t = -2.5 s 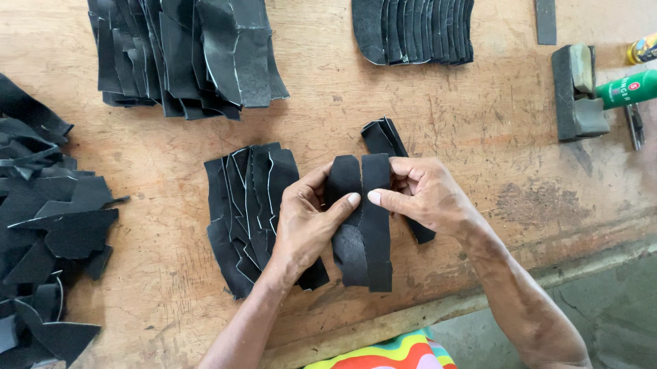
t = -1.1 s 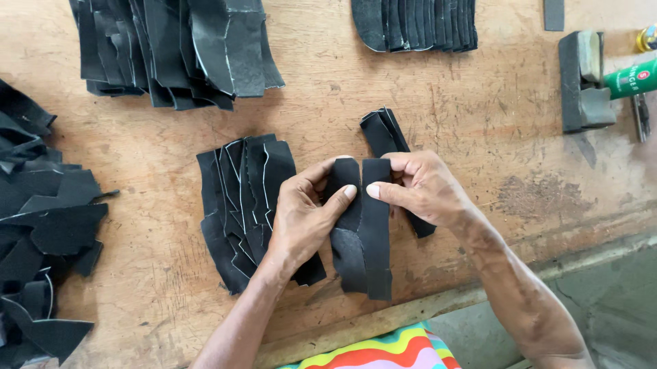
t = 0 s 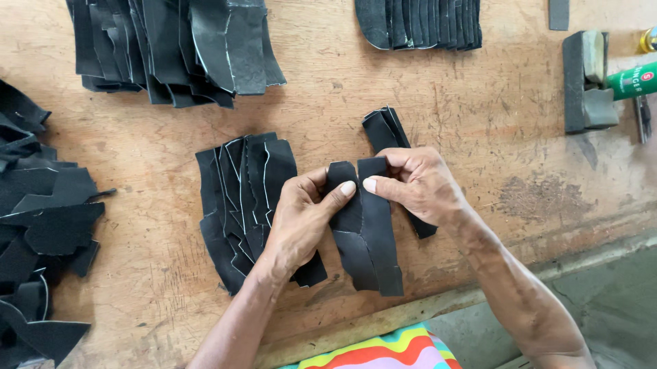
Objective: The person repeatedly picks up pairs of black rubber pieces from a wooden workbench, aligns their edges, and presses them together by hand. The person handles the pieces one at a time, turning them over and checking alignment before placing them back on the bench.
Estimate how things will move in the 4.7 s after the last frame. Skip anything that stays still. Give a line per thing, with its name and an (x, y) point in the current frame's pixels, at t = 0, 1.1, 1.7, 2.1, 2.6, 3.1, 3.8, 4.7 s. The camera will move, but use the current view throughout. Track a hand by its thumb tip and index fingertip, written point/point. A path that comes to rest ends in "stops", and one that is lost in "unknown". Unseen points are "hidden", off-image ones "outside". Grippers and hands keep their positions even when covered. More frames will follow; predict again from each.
joined black rubber panel: (365, 228) (362, 237) (364, 238) (361, 241) (362, 238) (366, 244) (361, 254) (365, 242)
left hand: (353, 185)/(360, 174) (353, 185)/(360, 182) (358, 188)/(365, 183) (355, 185)/(363, 183) (354, 185)/(361, 179) (358, 194)/(365, 194) (358, 204)/(363, 194) (358, 196)/(364, 191)
right hand: (368, 184)/(367, 181) (369, 187)/(367, 182) (375, 186)/(372, 179) (376, 183)/(372, 181) (375, 181)/(370, 182) (375, 191)/(375, 192) (372, 201)/(376, 197) (376, 187)/(372, 188)

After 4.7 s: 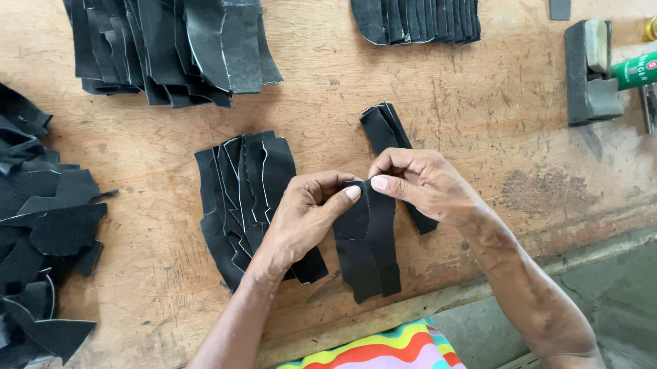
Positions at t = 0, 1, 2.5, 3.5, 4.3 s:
joined black rubber panel: (366, 239) (373, 221) (371, 194) (368, 192) (364, 211)
left hand: (359, 192)/(365, 187) (356, 181)/(352, 163) (358, 193)/(366, 181) (356, 192)/(355, 175) (357, 195)/(359, 177)
right hand: (377, 184)/(372, 185) (365, 216)/(358, 178) (390, 206)/(383, 178) (376, 199)/(368, 179) (375, 201)/(381, 189)

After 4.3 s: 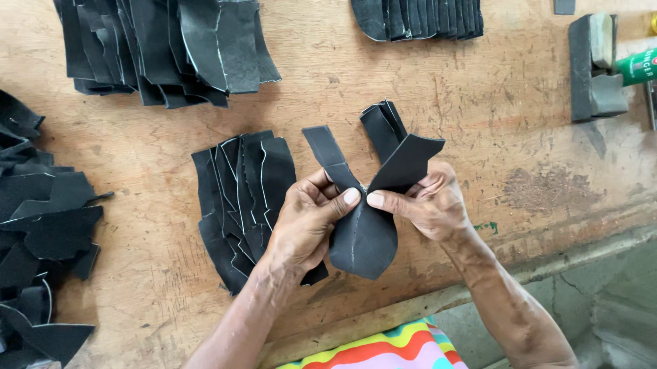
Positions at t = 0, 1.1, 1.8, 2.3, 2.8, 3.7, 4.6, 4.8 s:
joined black rubber panel: (364, 210) (371, 193) (368, 199) (368, 201) (369, 204) (372, 203) (368, 215) (366, 213)
right hand: (376, 200)/(381, 188) (377, 196)/(372, 187) (375, 189)/(367, 177) (373, 192)/(365, 178) (373, 195)/(367, 184) (378, 189)/(373, 183) (377, 201)/(388, 197) (375, 196)/(370, 188)

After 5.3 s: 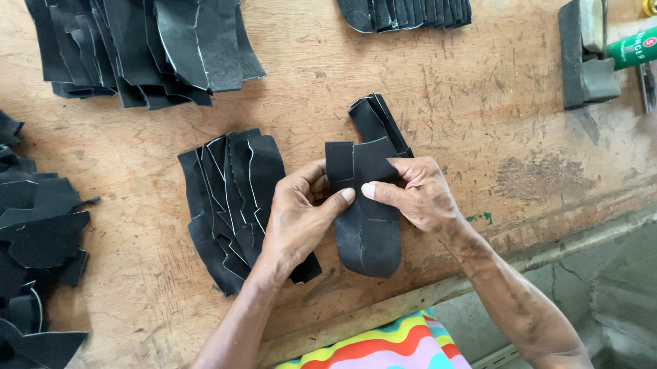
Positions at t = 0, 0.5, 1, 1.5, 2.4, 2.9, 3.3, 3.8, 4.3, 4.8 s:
left hand: (352, 192)/(353, 163) (354, 196)/(357, 170) (354, 189)/(355, 162) (351, 186)/(351, 160) (350, 191)/(353, 162) (346, 180)/(349, 156) (344, 177)/(347, 154) (353, 190)/(352, 161) (346, 179)/(344, 153) (343, 174)/(340, 151)
right hand: (368, 191)/(364, 186) (372, 196)/(374, 187) (370, 185)/(368, 182) (370, 192)/(362, 182) (369, 194)/(361, 188) (366, 181)/(356, 170) (368, 179)/(357, 166) (369, 179)/(364, 174) (366, 182)/(361, 169) (363, 172)/(359, 162)

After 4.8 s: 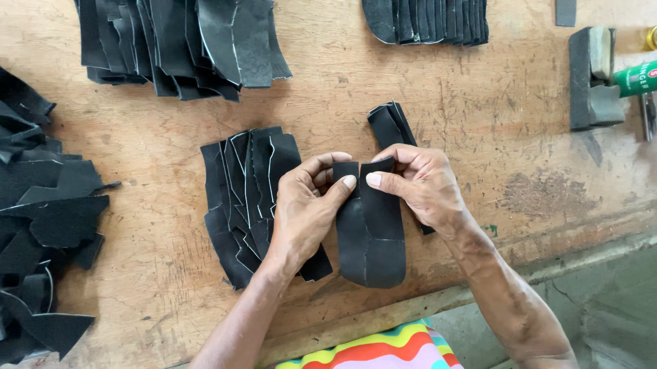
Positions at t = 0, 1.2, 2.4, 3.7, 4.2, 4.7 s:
joined black rubber panel: (370, 222) (381, 223) (378, 233) (365, 218) (357, 164) outside
left hand: (354, 178)/(352, 156) (360, 188)/(361, 173) (354, 181)/(358, 175) (345, 168)/(348, 172) (287, 148)/(280, 116) (284, 147)/(296, 128)
right hand: (372, 178)/(369, 168) (373, 182)/(369, 177) (369, 185)/(369, 182) (367, 224)/(363, 173) (374, 181)/(370, 154) (315, 19)/outside

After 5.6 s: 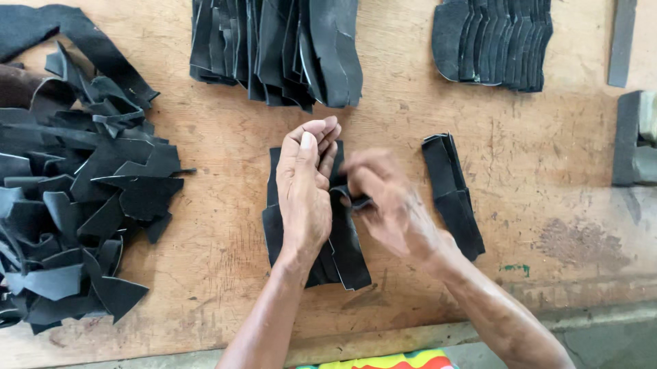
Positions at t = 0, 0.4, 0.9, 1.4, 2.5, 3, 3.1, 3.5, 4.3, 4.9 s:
wide curved black rubber piece: (346, 231) (421, 321) (381, 198) (375, 188) (383, 130) (404, 154) (403, 147) (381, 144) (363, 172) (371, 172)
narrow black rubber strip: (453, 198) (453, 198) (436, 190) (434, 204) (451, 218) (420, 214) (412, 224) (394, 272) (402, 173) (408, 168)
stack of narrow black rubber strips: (455, 198) (455, 198) (455, 198) (468, 194) (518, 192) stops
left hand: (305, 141)/(322, 127) (340, 147)/(354, 140) (373, 187)/(381, 167) (370, 183)/(372, 162) (370, 130)/(355, 70) (403, 168)/(397, 134) (400, 168)/(391, 140) (410, 129)/(393, 86) (366, 169)/(366, 147) (370, 172)/(375, 147)
right hand: (356, 205)/(353, 189) (410, 276)/(420, 266) (428, 199)/(449, 176) (428, 210)/(431, 195) (445, 222)/(446, 210) (421, 224)/(409, 201) (411, 234)/(401, 217) (376, 256)/(374, 255) (402, 170)/(404, 149) (401, 171)/(403, 149)

